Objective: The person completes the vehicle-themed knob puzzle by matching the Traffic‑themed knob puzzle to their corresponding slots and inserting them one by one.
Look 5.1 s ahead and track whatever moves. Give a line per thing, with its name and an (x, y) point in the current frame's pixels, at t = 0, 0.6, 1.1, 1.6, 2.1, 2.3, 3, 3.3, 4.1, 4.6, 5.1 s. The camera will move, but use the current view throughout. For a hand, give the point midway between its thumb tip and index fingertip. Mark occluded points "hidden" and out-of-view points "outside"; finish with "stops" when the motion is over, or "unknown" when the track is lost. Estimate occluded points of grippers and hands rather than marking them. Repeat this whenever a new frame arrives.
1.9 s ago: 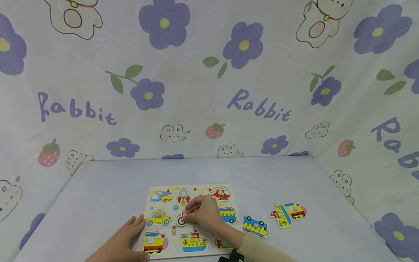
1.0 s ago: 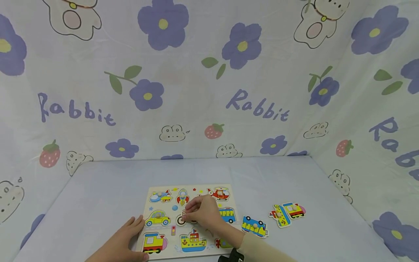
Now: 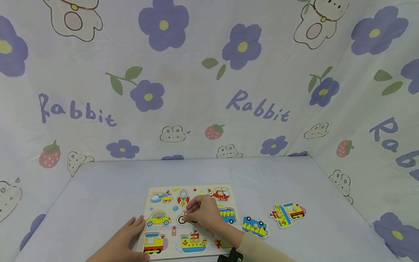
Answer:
right hand: (191, 205) (191, 205) (191, 205) (191, 205) (191, 205) (191, 205) (191, 205) (191, 205) (243, 204) (253, 216) (253, 217)

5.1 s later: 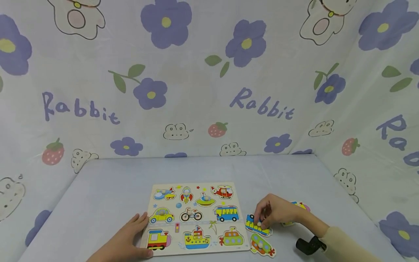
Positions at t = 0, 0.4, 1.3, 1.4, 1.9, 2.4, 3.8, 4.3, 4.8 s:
blue bus puzzle piece: (259, 225) (258, 224) (242, 208) (239, 208) (229, 208) (227, 212) stops
right hand: (257, 216) (257, 214) (243, 199) (241, 200) (233, 198) (229, 203) stops

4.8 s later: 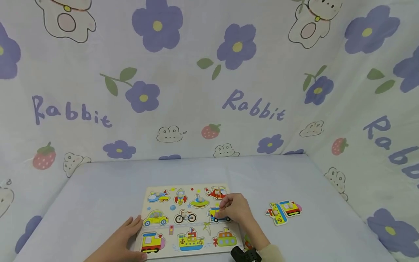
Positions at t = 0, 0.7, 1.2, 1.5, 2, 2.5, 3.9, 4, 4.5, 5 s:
right hand: (221, 205) (221, 204) (222, 204) (221, 204) (221, 204) (222, 204) (292, 195) (291, 195) (287, 200) (286, 199)

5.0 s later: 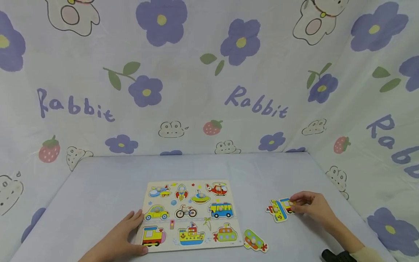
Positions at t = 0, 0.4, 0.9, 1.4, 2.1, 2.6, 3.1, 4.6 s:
train puzzle piece: (289, 206) (289, 205) (289, 206) (289, 206) (290, 204) (289, 202) (284, 203) (226, 205)
right hand: (286, 196) (286, 197) (286, 195) (286, 195) (286, 194) (286, 193) (282, 193) (227, 194)

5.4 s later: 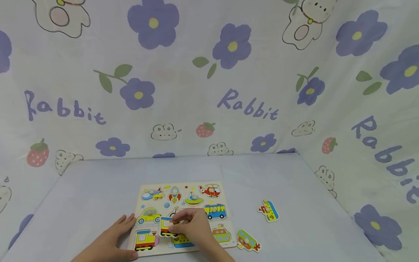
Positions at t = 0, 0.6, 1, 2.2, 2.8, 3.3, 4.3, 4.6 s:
train puzzle piece: (171, 227) (154, 236) (151, 236) (146, 240) stops
right hand: (177, 214) (162, 223) (159, 224) (154, 228) (154, 228) (154, 228) (155, 226) (172, 216)

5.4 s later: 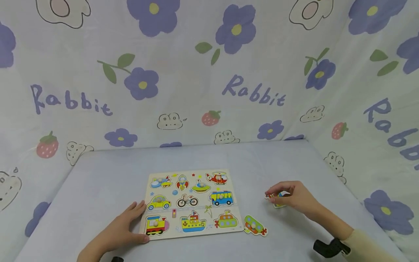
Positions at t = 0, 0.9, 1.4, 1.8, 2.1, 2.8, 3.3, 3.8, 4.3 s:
ship puzzle piece: (277, 199) (277, 197) (276, 197) (276, 197) (276, 198) (270, 198) (262, 197) (256, 195) (246, 197)
right hand: (267, 190) (273, 188) (272, 191) (272, 191) (272, 190) (266, 189) (261, 188) (256, 185) (246, 186)

